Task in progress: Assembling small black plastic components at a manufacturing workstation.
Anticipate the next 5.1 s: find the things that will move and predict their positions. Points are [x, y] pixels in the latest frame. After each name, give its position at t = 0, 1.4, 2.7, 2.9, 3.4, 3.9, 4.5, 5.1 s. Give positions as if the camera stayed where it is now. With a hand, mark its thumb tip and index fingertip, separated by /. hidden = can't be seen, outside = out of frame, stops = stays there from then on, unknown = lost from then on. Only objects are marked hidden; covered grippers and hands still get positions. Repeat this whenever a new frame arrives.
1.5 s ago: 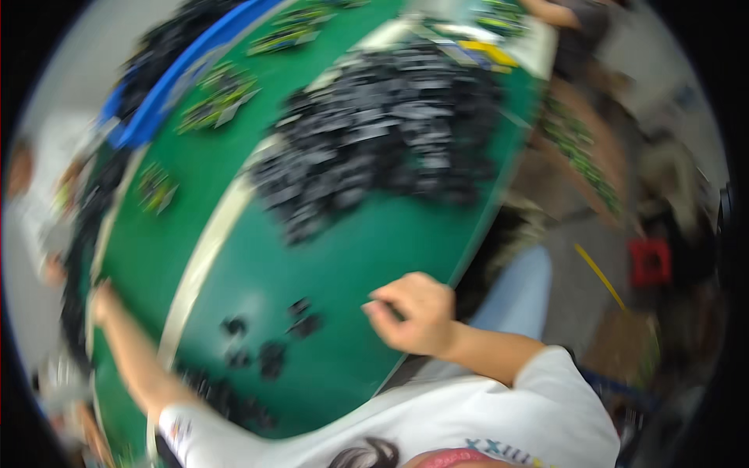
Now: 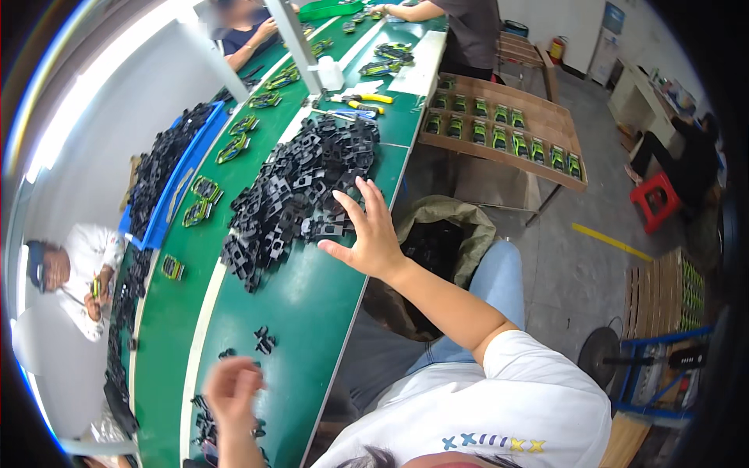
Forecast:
black plastic chassis plate: hidden [314, 341] [305, 353] [306, 352] [307, 354] [307, 348] stops
small black twin-seat piece: hidden [260, 344] [299, 357] [301, 354] [304, 355] [303, 349] [310, 349] [309, 347]
left hand: [241, 366]/[240, 358] [294, 349]/[298, 327] [292, 349]/[299, 340] [294, 348]/[300, 339] [298, 351]/[304, 341] [297, 351]/[299, 339] [304, 354]/[301, 341] [303, 351]/[301, 340]
right hand: [321, 247]/[332, 203] [330, 312]/[315, 311] [311, 336]/[304, 341] [314, 331]/[307, 337] [327, 360]/[308, 344] [315, 344]/[306, 317] [314, 343]/[313, 328] [317, 342]/[314, 329]

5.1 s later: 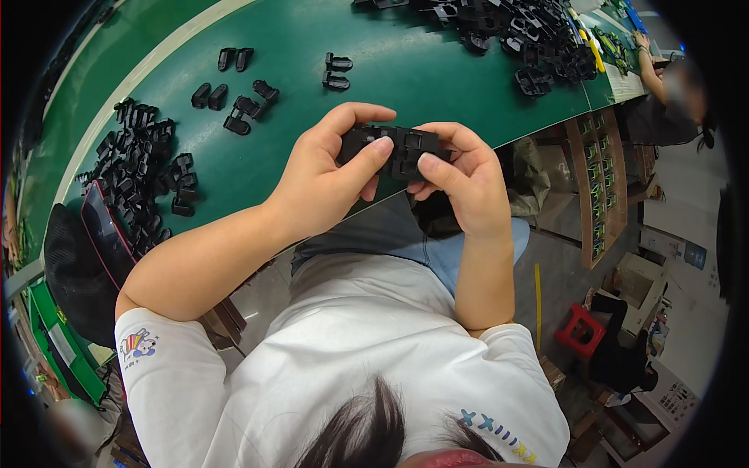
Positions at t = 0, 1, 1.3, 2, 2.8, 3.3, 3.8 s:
black plastic chassis plate: [394, 151] [398, 160] [395, 170] [395, 171] [411, 161] [422, 163] outside
small black twin-seat piece: [413, 154] [422, 164] [415, 174] [415, 177] [430, 168] [438, 169] outside
left hand: [388, 149]/[388, 131] [397, 163]/[390, 145] [403, 186]/[397, 145] [401, 191]/[399, 155] [393, 144]/[396, 152] [391, 146]/[395, 148] outside
right hand: [418, 157]/[415, 135] [412, 174]/[414, 147] [418, 171]/[419, 152] [404, 174]/[411, 163] [450, 158]/[440, 147] [447, 156]/[443, 150] [468, 88]/[457, 89]

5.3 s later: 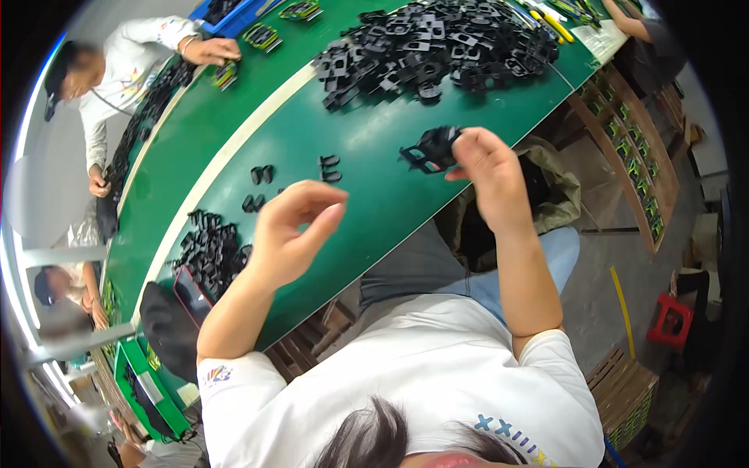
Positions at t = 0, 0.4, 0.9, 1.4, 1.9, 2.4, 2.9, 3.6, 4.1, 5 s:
black plastic chassis plate: [434, 151] [365, 241] [360, 231] [353, 217] [357, 216] [358, 215] [358, 215] [362, 210] [372, 204] [143, 155]
small black twin-seat piece: [330, 168] [330, 168] [365, 145] [363, 213] [364, 214] [367, 213] [367, 213] [372, 208] [383, 201] hidden
left hand: [328, 209]/[332, 196] [377, 248]/[365, 200] [368, 236]/[349, 218] [338, 208]/[338, 203] [339, 209]/[339, 204] [341, 212]/[348, 200] [339, 210]/[347, 202] [327, 203]/[352, 204] [327, 208]/[338, 209] [139, 154]/[144, 152]
right hand: [453, 137]/[446, 144] [342, 214]/[382, 222] [355, 138]/[362, 129] [369, 210]/[365, 195] [367, 202]/[372, 191] [369, 210]/[372, 189] [369, 201]/[373, 191] [377, 194]/[375, 185] [386, 186]/[385, 180] [402, 178]/[409, 169]

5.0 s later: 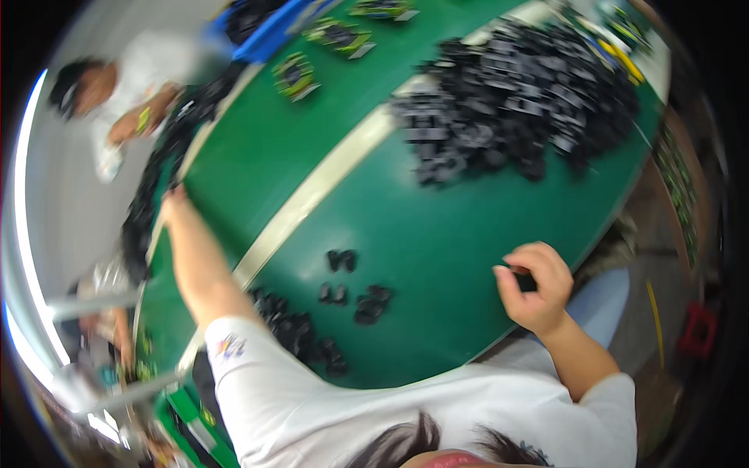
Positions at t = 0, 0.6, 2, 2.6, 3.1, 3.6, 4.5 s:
black plastic chassis plate: hidden [573, 150] [478, 321] [448, 268] [452, 265] [455, 270] [453, 275]
small black twin-seat piece: [378, 297] [378, 297] [376, 287] [441, 313] [442, 310] [450, 312] [450, 312]
left hand: [173, 187]/[177, 184] [211, 193]/[219, 187] [470, 373]/[467, 347] [407, 312]/[420, 290] [408, 312]/[421, 290] [414, 312]/[426, 294] [412, 313]/[426, 295]
right hand: [501, 266]/[511, 261] [554, 161]/[586, 135] [397, 288]/[381, 284] [453, 308]/[456, 302] [456, 300]/[465, 276] [447, 306]/[453, 281] [450, 311]/[448, 287]

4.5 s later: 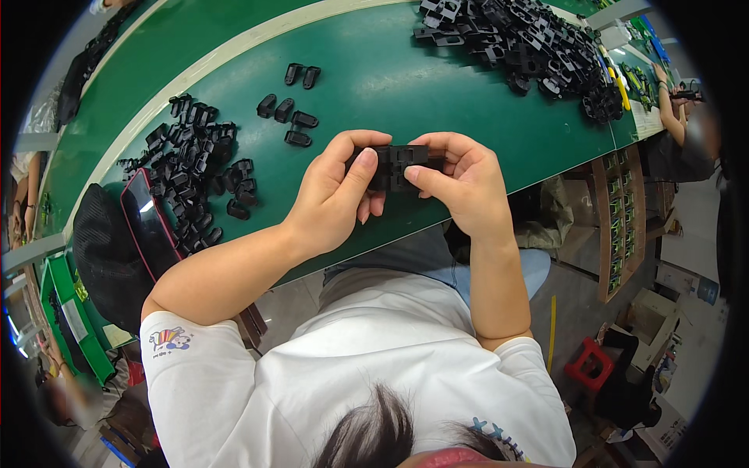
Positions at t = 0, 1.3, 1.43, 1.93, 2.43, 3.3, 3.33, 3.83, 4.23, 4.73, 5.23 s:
black plastic chassis plate: [396, 167] outside outside outside hidden hidden hidden hidden hidden hidden hidden
black plastic chassis plate: hidden hidden hidden hidden [558, 92] [355, 132] [360, 136] [436, 121] [418, 148] [394, 172] [403, 168]
small black twin-seat piece: [411, 167] outside outside hidden hidden hidden hidden hidden hidden hidden hidden
small black twin-seat piece: [302, 76] [302, 76] [302, 76] [302, 76] [302, 76] [302, 76] [302, 76] [358, 69] [462, 113] [399, 180] [407, 168]
left hand: [368, 152]/[384, 146] [217, 5]/[236, 13] outside [153, 4]/[159, 3] outside [348, 139]/[365, 138] [346, 139]/[362, 141] [398, 169]/[397, 144] [361, 138]/[374, 143] [361, 152]/[377, 152] [355, 151]/[371, 143]
right hand: [408, 170]/[410, 147] [476, 114]/[477, 110] [469, 116]/[476, 115] [465, 118]/[476, 127] [543, 88]/[569, 83] [406, 109]/[412, 92] [415, 77]/[418, 64] [366, 76]/[351, 56] [456, 134]/[470, 88] [410, 209]/[385, 147] [420, 174]/[427, 141]

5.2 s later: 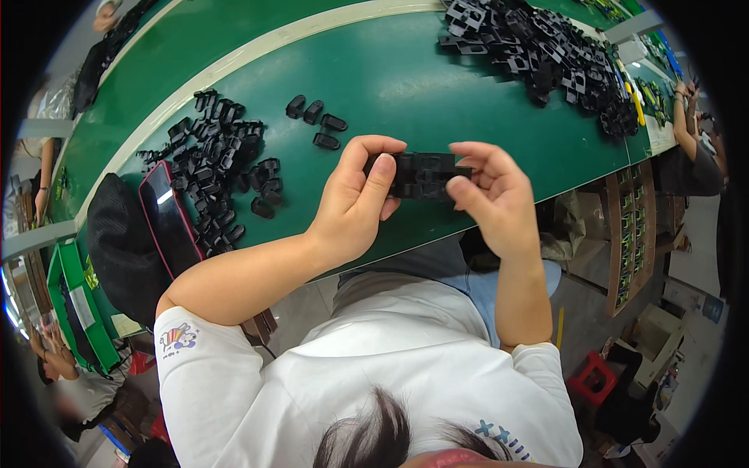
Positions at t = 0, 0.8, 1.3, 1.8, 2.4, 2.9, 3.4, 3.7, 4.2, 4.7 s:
black plastic chassis plate: [424, 175] [411, 169] [401, 162] [402, 164] [403, 167] outside outside outside hidden hidden
small black twin-seat piece: [434, 177] [434, 173] [434, 170] [442, 170] [442, 170] outside hidden hidden hidden hidden
left hand: [385, 158]/[400, 150] [384, 147]/[396, 144] [381, 148]/[397, 147] [385, 151]/[396, 145] [387, 156]/[400, 146] outside outside outside [364, 172]/[378, 146] [407, 226]/[414, 223]
right hand: [445, 184]/[453, 151] [445, 163]/[440, 161] [452, 159]/[444, 158] [455, 164]/[448, 161] [459, 162]/[449, 158] [495, 149]/[502, 143] [483, 172]/[495, 171] [482, 153]/[495, 155] [576, 117]/[607, 118] [595, 128]/[612, 129]

